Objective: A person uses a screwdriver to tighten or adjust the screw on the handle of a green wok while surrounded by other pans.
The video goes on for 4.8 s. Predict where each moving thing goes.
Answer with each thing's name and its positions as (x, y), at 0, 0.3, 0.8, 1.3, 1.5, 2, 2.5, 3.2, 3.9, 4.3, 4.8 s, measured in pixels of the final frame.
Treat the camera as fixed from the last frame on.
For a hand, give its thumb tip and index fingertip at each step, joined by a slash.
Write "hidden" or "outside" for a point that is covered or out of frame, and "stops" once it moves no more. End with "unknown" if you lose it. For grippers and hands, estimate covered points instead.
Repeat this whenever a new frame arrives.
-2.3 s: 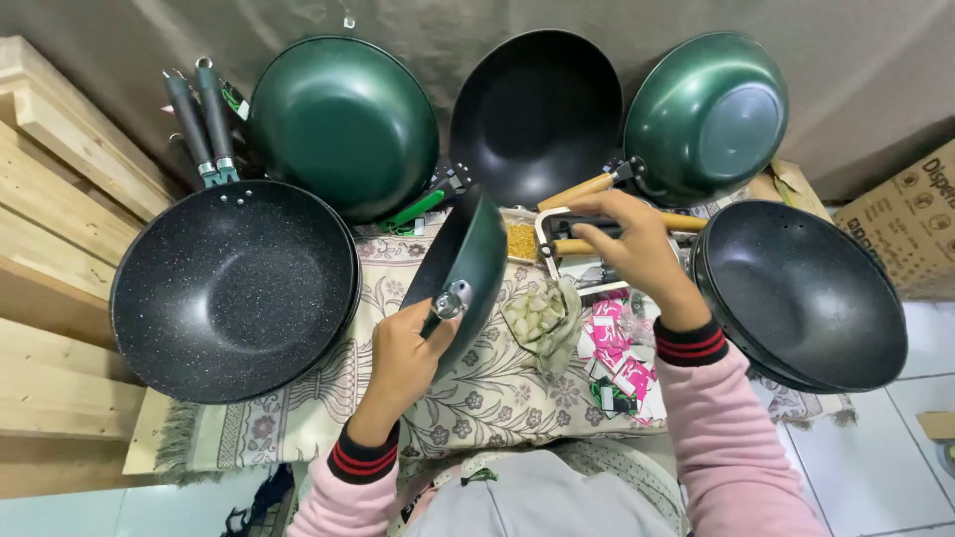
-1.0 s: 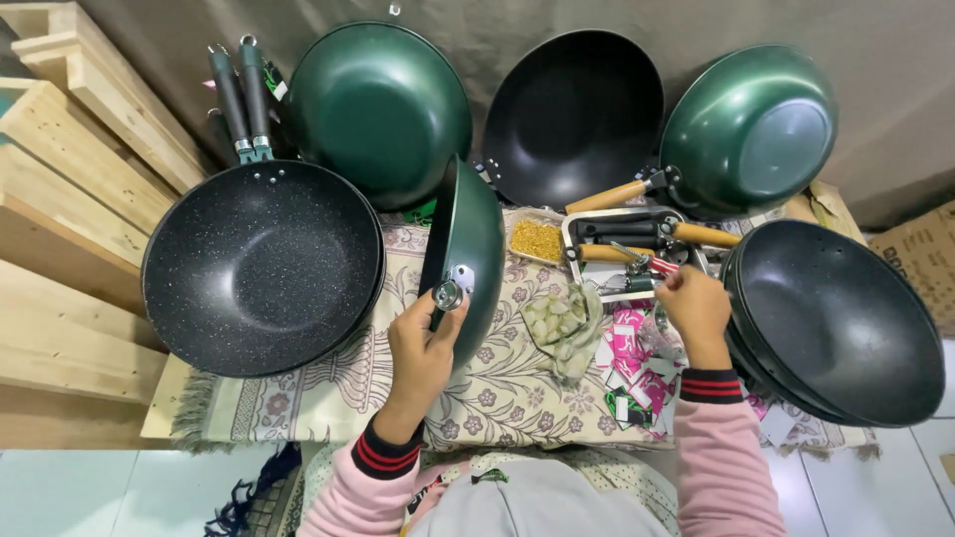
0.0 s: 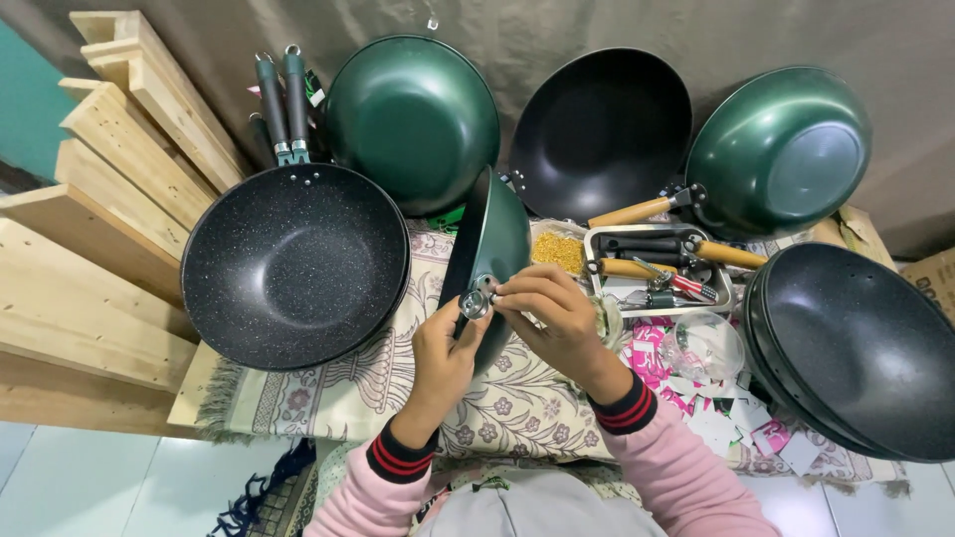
right hand: (497, 296)/(496, 301) (497, 300)/(498, 305) (501, 300)/(501, 298) (503, 296)/(496, 300) (498, 301)/(494, 296) (497, 306)/(503, 302) (502, 304)/(498, 295) (500, 298)/(491, 297) (494, 296)/(494, 293) (490, 302)/(490, 281) (490, 304)/(495, 293)

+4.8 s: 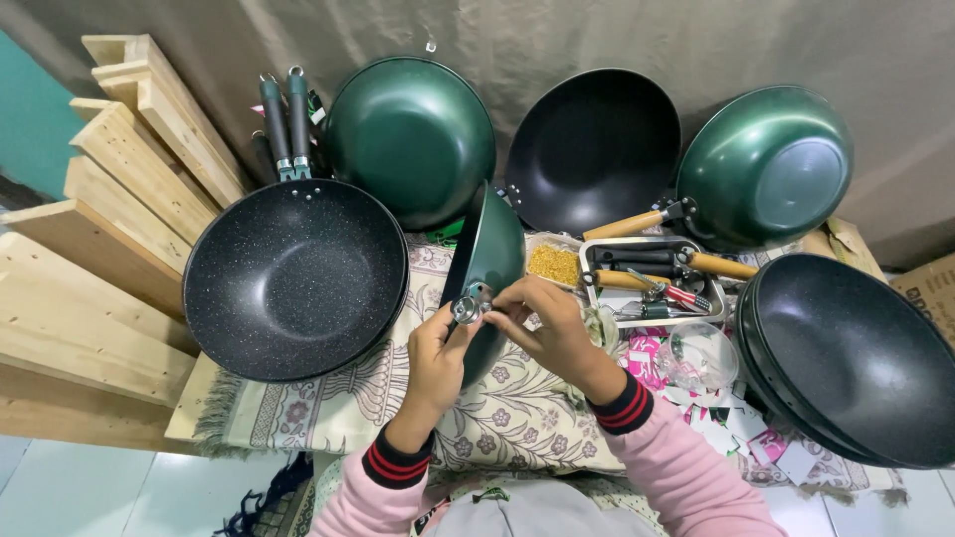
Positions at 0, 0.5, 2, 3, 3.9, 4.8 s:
left hand: (475, 310)/(487, 331) (474, 308)/(487, 323) (474, 308)/(487, 315) (464, 294)/(476, 310) (459, 289)/(471, 300) (462, 301)/(472, 317)
right hand: (487, 312)/(492, 300) (490, 308)/(486, 293) (494, 302)/(485, 287) (584, 306)/(585, 298) (686, 357)/(682, 352) (693, 340)/(690, 338)

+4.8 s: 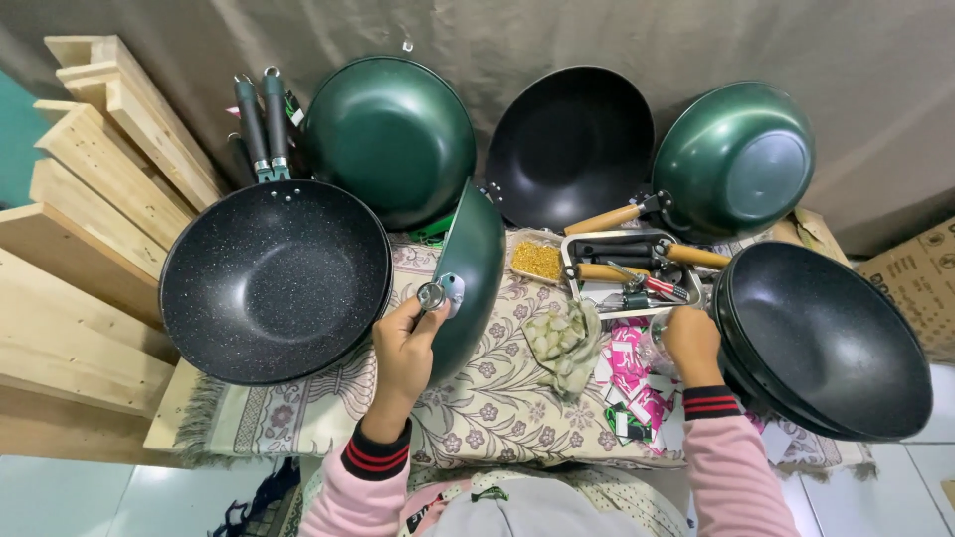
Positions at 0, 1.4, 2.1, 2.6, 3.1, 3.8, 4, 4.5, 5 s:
green wok with dark handle: (467, 273) (482, 302) (481, 302) (484, 305) (487, 306) (480, 314) (474, 317) (481, 282) (453, 272)
left hand: (446, 297)/(457, 312) (451, 312)/(444, 322) (450, 311)/(445, 327) (457, 316)/(450, 330) (465, 318)/(457, 327) (457, 308)/(447, 297) (455, 303)/(453, 322) (459, 291)/(467, 302) (431, 273)/(439, 278)
right hand: (674, 330)/(670, 328) (490, 189)/(482, 158) (490, 190)/(480, 160) (460, 247)/(434, 232) (473, 295)/(439, 296) (474, 280)/(432, 276) (473, 279)/(433, 269) (600, 252)/(597, 231) (690, 348)/(693, 351)

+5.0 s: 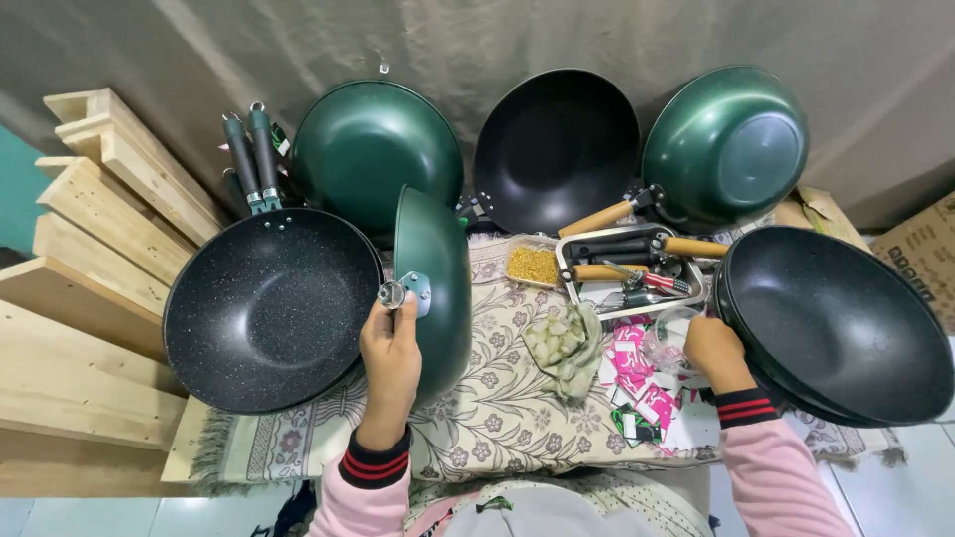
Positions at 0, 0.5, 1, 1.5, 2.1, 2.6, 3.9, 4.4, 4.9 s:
left hand: (409, 291)/(420, 295) (406, 294)/(413, 292) (414, 297)/(424, 296) (415, 301)/(426, 296) (431, 308)/(438, 301) (433, 310)/(440, 303) (426, 303)/(437, 313) (428, 305)/(439, 316) (432, 310)/(444, 309)
right hand: (694, 341)/(698, 344) (654, 355)/(656, 349) (644, 342)/(645, 339) (656, 327)/(662, 325) (458, 292)/(458, 291) (436, 291)/(436, 294) (455, 290)/(434, 289) (460, 292)/(437, 286) (442, 290)/(442, 281)

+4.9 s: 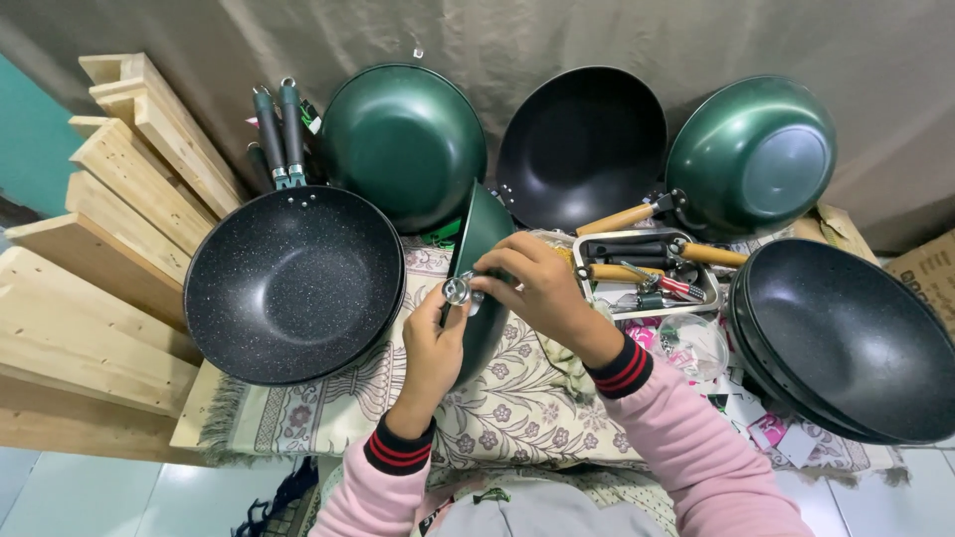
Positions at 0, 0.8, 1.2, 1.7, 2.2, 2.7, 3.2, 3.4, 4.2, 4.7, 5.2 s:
green wok with dark handle: (480, 276) (479, 275) (480, 274) (483, 276) (482, 278) (485, 281) (494, 282) (497, 287) (496, 299) (493, 275) (484, 270)
left hand: (464, 294)/(474, 295) (463, 295)/(473, 289) (464, 295)/(474, 287) (466, 295)/(475, 287) (467, 297)/(474, 284) (469, 293)/(479, 286) (477, 293)/(483, 285) (482, 300)/(486, 291) (489, 301)/(491, 307) (462, 289)/(467, 297) (452, 283)/(457, 289)
right hand: (476, 275)/(478, 266) (473, 270)/(470, 272) (474, 272)/(472, 271) (479, 273)/(479, 268) (479, 278)/(477, 273) (485, 273)/(479, 272) (476, 296)/(471, 261) (468, 302)/(466, 272) (489, 286)/(496, 275) (664, 299)/(667, 287) (682, 355)/(676, 349)

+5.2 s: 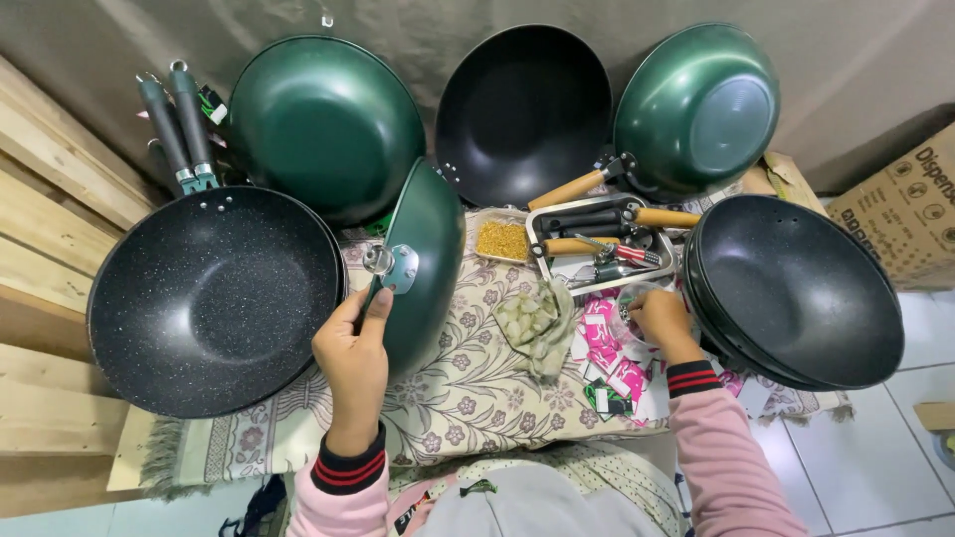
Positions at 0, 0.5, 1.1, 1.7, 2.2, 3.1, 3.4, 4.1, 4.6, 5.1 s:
green wok with dark handle: (418, 265) (423, 264) (424, 282) (421, 303) (425, 300) stops
left hand: (383, 285)/(391, 289) (392, 287)/(399, 296) (410, 304)/(417, 317) (413, 309)/(414, 329) (417, 309)/(418, 323) (422, 310)/(420, 325) stops
right hand: (635, 316)/(629, 310) (639, 314)/(638, 312) (462, 226)/(453, 212) (414, 290)/(416, 294) (418, 295)/(419, 297) (419, 296)/(421, 299) (423, 296)/(426, 299) (423, 301)/(424, 303) (417, 301)/(423, 303) (423, 299)/(432, 305)

